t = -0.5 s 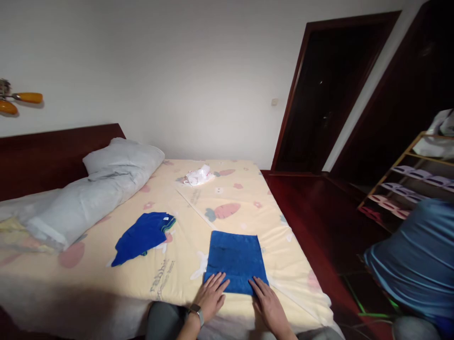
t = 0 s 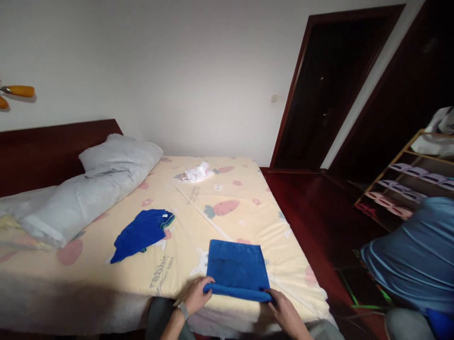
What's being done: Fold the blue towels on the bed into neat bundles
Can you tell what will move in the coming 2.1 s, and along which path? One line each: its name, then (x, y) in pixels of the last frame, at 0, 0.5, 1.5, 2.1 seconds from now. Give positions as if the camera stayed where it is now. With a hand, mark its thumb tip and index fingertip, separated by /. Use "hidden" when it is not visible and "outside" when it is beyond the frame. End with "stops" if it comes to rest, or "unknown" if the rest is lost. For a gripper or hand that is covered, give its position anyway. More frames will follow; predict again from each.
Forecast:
medium-blue towel: (237, 269) (237, 267) (236, 255) (239, 247)
left hand: (209, 289)/(216, 281) (211, 280)/(213, 269) (215, 264)/(218, 254) (213, 242)/(216, 240)
right hand: (269, 299)/(262, 290) (268, 288)/(264, 274) (260, 272)/(255, 258) (259, 250)/(257, 248)

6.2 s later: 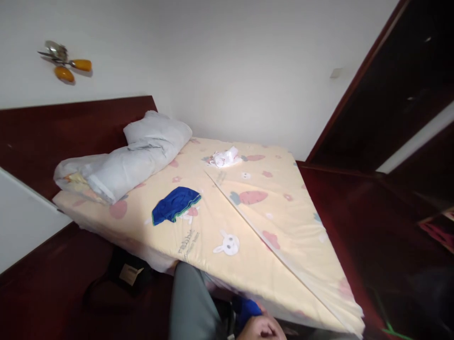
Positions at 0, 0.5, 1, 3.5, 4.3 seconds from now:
royal-blue towel with white tag: hidden (276, 333) (268, 314) (258, 246) (266, 224)

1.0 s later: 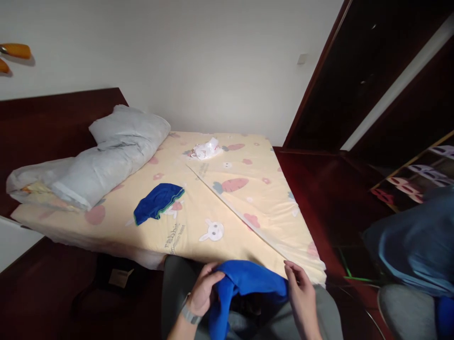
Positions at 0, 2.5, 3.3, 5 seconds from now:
royal-blue towel with white tag: (245, 283) (234, 227) (245, 208) (253, 132)
left hand: (225, 272)/(224, 267) (227, 150)/(222, 142) (237, 224)/(238, 220) (219, 100)/(219, 101)
right hand: (286, 269)/(284, 268) (293, 241)/(290, 238) (279, 238)/(275, 237) (304, 102)/(297, 110)

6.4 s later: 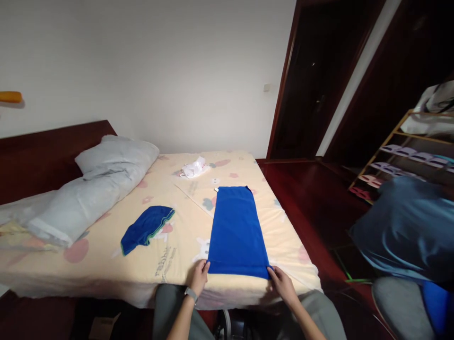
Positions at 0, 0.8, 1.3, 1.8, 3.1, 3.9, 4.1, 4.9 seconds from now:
royal-blue towel with white tag: (238, 232) (239, 236) (239, 236) (240, 240) (239, 239) (239, 235) (238, 235) (239, 243)
left hand: (210, 262)/(210, 269) (213, 276)/(215, 269) (209, 280)/(217, 272) (210, 283)/(219, 279) (212, 270)/(212, 266) (213, 275)/(220, 265) (212, 267)/(215, 264) (213, 284)/(221, 270)
right hand: (268, 269)/(266, 273) (276, 275)/(276, 271) (271, 278)/(271, 269) (271, 270)/(275, 278) (273, 272)/(275, 269) (274, 272)/(270, 265) (274, 271)/(272, 269) (274, 278)/(272, 269)

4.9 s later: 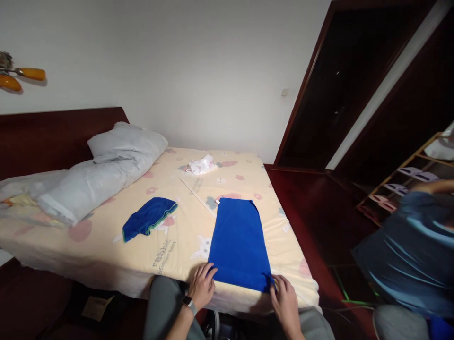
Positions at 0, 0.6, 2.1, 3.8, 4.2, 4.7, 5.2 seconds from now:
royal-blue towel with white tag: (239, 244) (240, 238) (239, 239) (240, 255) stops
left hand: (209, 280)/(218, 267) (209, 265)/(213, 261) (211, 268)/(216, 262) (210, 273)/(207, 264) (210, 269)/(209, 273) stops
right hand: (271, 284)/(270, 275) (273, 275)/(270, 274) (269, 275)/(266, 269) (272, 281)/(270, 278) unknown

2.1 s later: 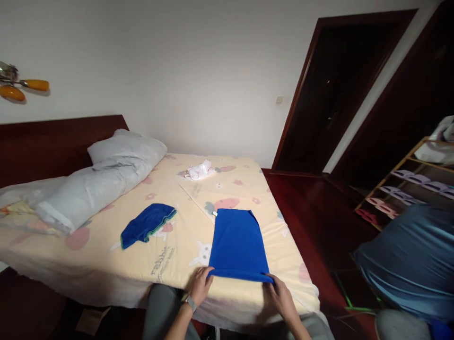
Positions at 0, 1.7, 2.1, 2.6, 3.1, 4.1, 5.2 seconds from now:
royal-blue towel with white tag: (238, 245) (239, 262) (239, 262) (239, 261) (238, 262) (238, 258) (239, 267)
left hand: (210, 275)/(215, 269) (209, 281)/(206, 271) (209, 276)/(209, 281) (212, 271)/(207, 276) (210, 274)/(208, 277) (208, 272)/(210, 269) (211, 269)/(206, 275)
right hand: (269, 281)/(265, 275) (271, 287)/(270, 284) unknown

